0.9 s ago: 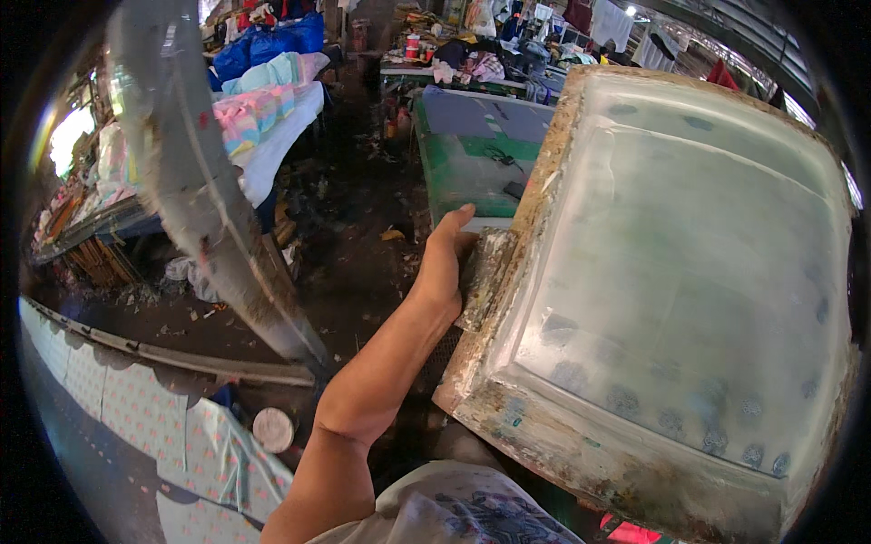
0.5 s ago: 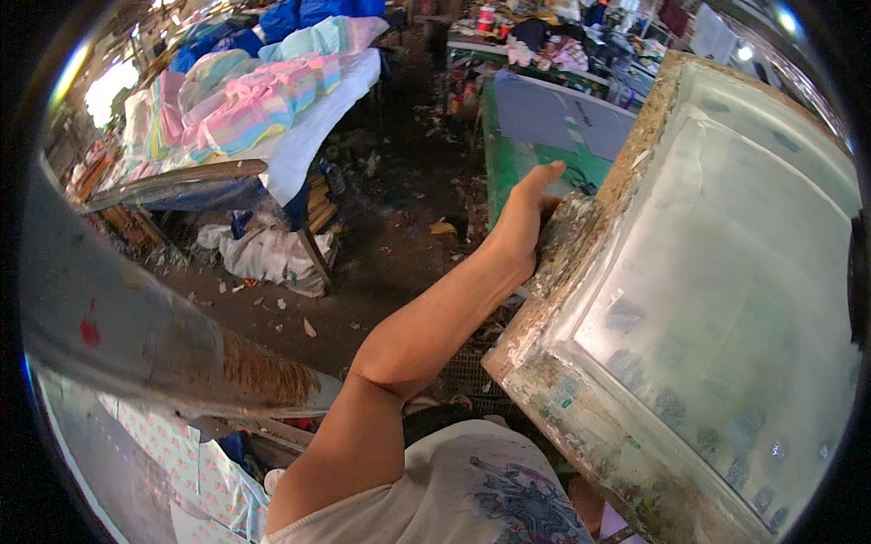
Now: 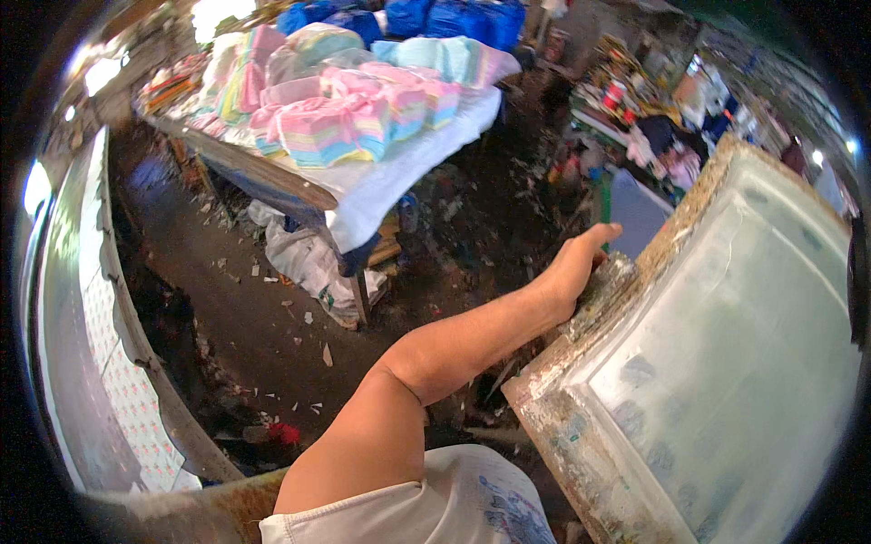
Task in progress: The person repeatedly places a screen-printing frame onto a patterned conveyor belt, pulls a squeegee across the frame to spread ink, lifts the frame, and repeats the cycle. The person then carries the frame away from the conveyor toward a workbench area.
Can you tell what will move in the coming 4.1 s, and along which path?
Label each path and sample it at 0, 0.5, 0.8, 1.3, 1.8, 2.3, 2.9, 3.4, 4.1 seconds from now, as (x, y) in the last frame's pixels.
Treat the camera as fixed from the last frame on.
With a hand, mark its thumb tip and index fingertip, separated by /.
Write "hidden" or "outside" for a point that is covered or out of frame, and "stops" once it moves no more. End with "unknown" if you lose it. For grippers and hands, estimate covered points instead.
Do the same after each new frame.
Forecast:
wooden screen-printing frame: (728, 347) (593, 175) (463, 115) (250, 165) (141, 293) (127, 286) (120, 225) (127, 186) (110, 181)
left hand: (611, 225)/(617, 266) (425, 136)/(457, 165) (284, 154)/(324, 170) (148, 305)/(183, 301) (105, 449)/(127, 448) (87, 443)/(109, 440) (64, 338)/(81, 342) (69, 261)/(80, 269) (59, 258)/(65, 277)
right hand: (754, 460)/(764, 430) (722, 258)/(719, 228) (652, 156)/(642, 128) (490, 67)/(471, 42) (276, 163)/(259, 155) (209, 190)/(199, 193) (184, 168)/(179, 170) (182, 146)/(179, 147) (144, 141)/(142, 143)

